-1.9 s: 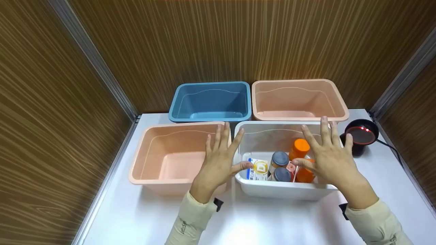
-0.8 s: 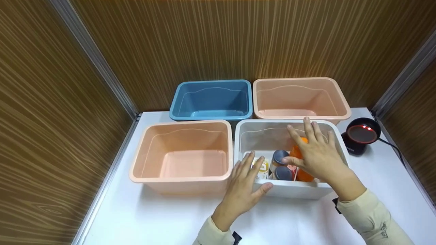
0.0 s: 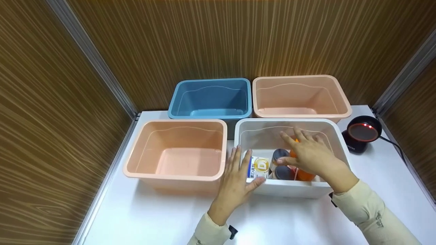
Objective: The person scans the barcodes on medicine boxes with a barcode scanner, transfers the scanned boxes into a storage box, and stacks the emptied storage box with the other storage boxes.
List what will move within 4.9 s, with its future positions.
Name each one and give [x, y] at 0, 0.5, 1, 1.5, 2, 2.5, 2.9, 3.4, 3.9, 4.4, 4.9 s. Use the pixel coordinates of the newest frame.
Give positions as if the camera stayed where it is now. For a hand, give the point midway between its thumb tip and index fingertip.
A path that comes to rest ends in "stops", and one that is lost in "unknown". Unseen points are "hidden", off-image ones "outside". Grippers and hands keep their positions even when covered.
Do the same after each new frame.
gray-capped bottle with white and yellow label: [278, 159] [278, 159] [277, 160] [283, 156] [292, 145] [297, 135] [313, 122] [352, 122] [370, 128] [364, 133] [359, 136]
right hand: [282, 146] [276, 154] [276, 157] [285, 148] [304, 145] [313, 143] [327, 133] [360, 114] [379, 118] [375, 122] [367, 123]

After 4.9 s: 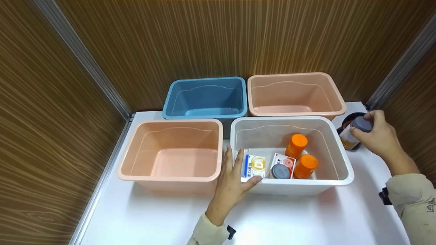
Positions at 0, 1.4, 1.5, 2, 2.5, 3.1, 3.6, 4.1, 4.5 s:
gray-capped bottle with white and yellow label: [354, 133] [354, 132] [354, 132] [355, 135] [355, 132] [358, 125] [342, 112] [311, 99] [281, 87]
right hand: [361, 120] [359, 121] [358, 122] [356, 124] [359, 122] [365, 113] [346, 99] [313, 85] [282, 73]

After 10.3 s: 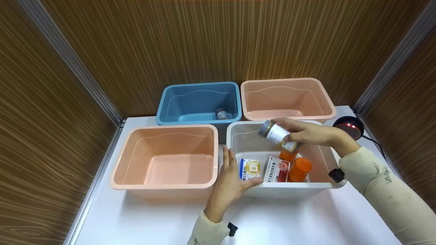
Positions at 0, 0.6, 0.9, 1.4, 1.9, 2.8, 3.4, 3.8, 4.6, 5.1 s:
gray-capped bottle with white and yellow label: [280, 136] [298, 119] [302, 117] [334, 124] [352, 125] [358, 125] [352, 141] [351, 142] [349, 145] [346, 144]
right hand: [281, 129] [307, 108] [315, 103] [345, 111] [358, 111] [364, 113] [353, 129] [352, 131] [351, 135] [350, 137]

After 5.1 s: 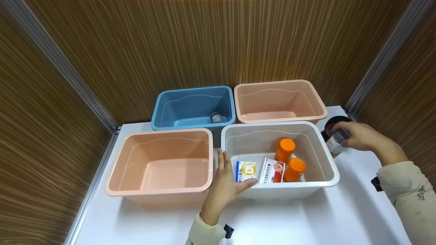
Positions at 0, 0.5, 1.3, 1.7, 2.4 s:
gray-capped bottle with white and yellow label: [337, 143] [338, 142] [340, 142] [341, 128] [309, 99]
right hand: [341, 136] [342, 136] [347, 131] [351, 114] [317, 85]

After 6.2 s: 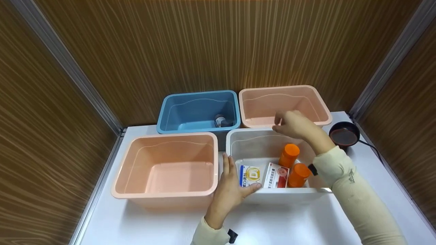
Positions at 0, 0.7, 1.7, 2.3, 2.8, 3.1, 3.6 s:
orange plastic bottle: [289, 155] [288, 157] [282, 143] [292, 133] [316, 130] [335, 127] [346, 135]
right hand: [277, 126] [287, 151] [287, 137] [293, 127] [318, 118] [337, 115] [349, 125]

